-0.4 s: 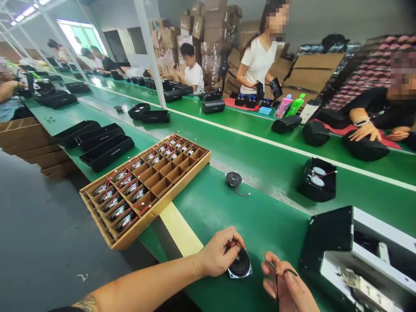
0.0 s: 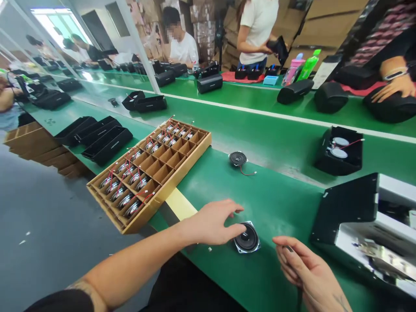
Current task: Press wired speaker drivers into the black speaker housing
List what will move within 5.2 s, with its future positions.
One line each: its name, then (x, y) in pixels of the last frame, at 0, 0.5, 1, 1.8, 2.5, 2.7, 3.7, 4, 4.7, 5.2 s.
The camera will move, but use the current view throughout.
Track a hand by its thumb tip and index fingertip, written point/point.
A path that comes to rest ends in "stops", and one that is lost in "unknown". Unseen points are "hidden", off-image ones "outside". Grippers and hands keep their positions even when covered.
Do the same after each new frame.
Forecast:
black speaker driver with square metal frame: (246, 237) (250, 252) (248, 257) (246, 259) (249, 263) (249, 265) (250, 270) (251, 270) (254, 266) (252, 264)
thin black foam strip: (296, 274) (278, 254) (255, 246) (252, 245) (266, 249) (266, 250) (272, 261) (271, 261) (269, 262) (267, 261)
left hand: (244, 229)/(245, 214) (253, 252)/(256, 247) (253, 250)/(261, 251) (253, 250)/(256, 263) (248, 244)/(256, 252) (249, 247)/(257, 256) (253, 253)/(256, 260) (255, 254)/(255, 257) (265, 262)/(254, 253) (266, 260)/(252, 252)
right hand: (283, 243)/(274, 244) (263, 245)/(266, 254) (258, 245)/(260, 255) (255, 243)/(258, 253) (274, 250)/(276, 259) (275, 249)/(275, 261) (283, 261)/(282, 271) (282, 264)/(281, 272) (281, 269)/(279, 277) (277, 266)/(272, 272)

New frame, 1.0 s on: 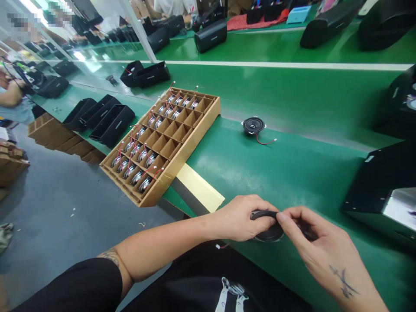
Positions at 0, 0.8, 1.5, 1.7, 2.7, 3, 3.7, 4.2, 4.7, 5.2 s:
black speaker driver with square metal frame: (268, 226) (266, 228) (270, 232) (269, 233) (272, 239) (273, 239) (277, 235) (275, 234) (275, 234) (279, 241)
thin black foam strip: (276, 216) (273, 215) (290, 218) (291, 219) (297, 230) (296, 231) (294, 231) (292, 231) (291, 230) (296, 234)
left hand: (274, 220)/(283, 220) (275, 220)/(278, 232) (269, 214)/(277, 221) (270, 216)/(278, 225) (275, 223)/(278, 229) (278, 223)/(277, 226) (291, 231)/(277, 223) (293, 229)/(273, 222) (295, 226)/(273, 220) (302, 234)/(277, 223)
right hand: (281, 215)/(282, 224) (278, 212)/(279, 222) (301, 220)/(301, 228) (304, 218)/(300, 230) (314, 230)/(309, 240) (312, 234)/(307, 241) (311, 238)/(305, 246) (305, 236)/(297, 240) (302, 234)/(293, 239) (293, 239)/(285, 235)

